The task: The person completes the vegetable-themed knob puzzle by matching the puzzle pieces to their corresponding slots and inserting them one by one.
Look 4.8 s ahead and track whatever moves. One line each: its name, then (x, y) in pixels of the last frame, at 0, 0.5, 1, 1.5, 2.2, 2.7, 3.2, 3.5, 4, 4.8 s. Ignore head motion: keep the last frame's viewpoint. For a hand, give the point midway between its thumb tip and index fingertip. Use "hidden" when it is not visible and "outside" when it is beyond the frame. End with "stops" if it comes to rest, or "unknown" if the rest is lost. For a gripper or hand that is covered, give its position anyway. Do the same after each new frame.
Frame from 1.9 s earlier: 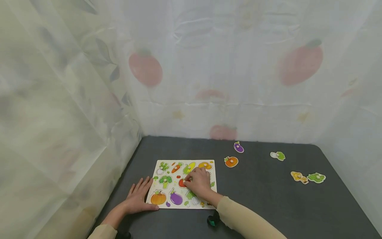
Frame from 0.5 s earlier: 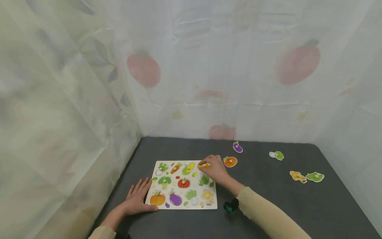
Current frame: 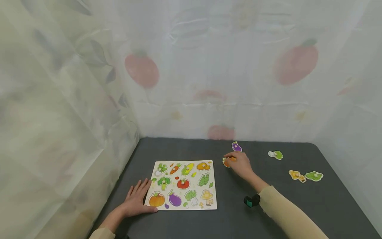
green pea pod puzzle piece: (314, 176) (314, 176) (314, 176) (314, 176) (313, 175) (313, 175) (313, 175) (313, 176) (314, 173) (258, 160)
right hand: (222, 159) (268, 158) (307, 168) (314, 175) (318, 179) (318, 179) (318, 179) (318, 179) (319, 176) (256, 161)

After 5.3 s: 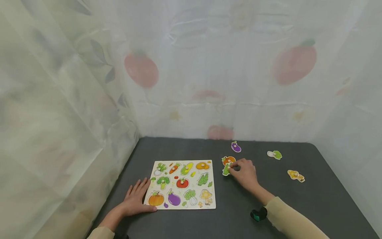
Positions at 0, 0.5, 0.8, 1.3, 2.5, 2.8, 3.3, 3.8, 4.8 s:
green pea pod puzzle piece: (228, 169) (208, 178) (203, 180) stops
right hand: (226, 170) (206, 177) (201, 181) (200, 181) (200, 181) (200, 181) (212, 172) (230, 161) (226, 162)

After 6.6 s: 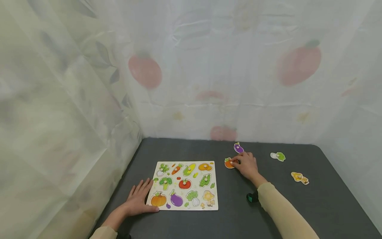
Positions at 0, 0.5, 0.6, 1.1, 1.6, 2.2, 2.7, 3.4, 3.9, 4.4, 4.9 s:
orange pumpkin puzzle piece: (231, 163) (215, 165) (209, 168) (181, 189) (163, 200) (158, 200) stops
right hand: (228, 163) (212, 166) (206, 170) (178, 190) (159, 199) (154, 201) (153, 201) (152, 200) (152, 200) (171, 183) (195, 169)

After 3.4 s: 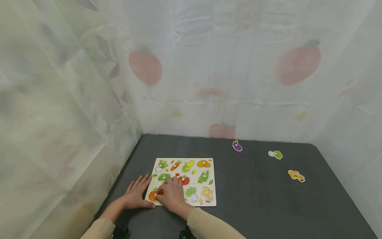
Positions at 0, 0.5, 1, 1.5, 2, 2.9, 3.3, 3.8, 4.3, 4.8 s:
right hand: (151, 196) (151, 196) (170, 179) (194, 166) (219, 156) (235, 148) stops

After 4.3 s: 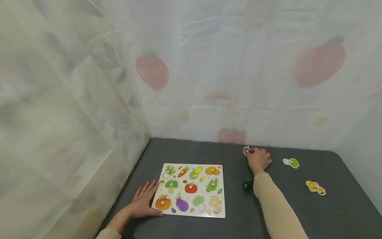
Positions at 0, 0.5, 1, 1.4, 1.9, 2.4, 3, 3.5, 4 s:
purple eggplant puzzle piece: (247, 151) (247, 151) (246, 150) (234, 150) (214, 167) (195, 188) (181, 203) stops
right hand: (246, 152) (246, 152) (245, 150) (232, 152) (211, 170) (192, 190) (177, 204) stops

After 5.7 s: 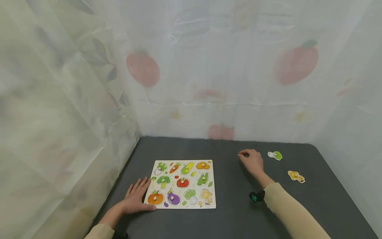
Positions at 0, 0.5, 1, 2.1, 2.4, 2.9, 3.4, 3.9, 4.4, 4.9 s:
green and white cabbage puzzle piece: (275, 155) (275, 155) (275, 154) (273, 154) (272, 155) (272, 155) (267, 154) (243, 152) (225, 159) (210, 172)
right hand: (235, 155) (269, 154) (275, 155) (275, 157) (273, 156) (273, 157) (267, 154) (243, 153) (222, 161) (208, 174)

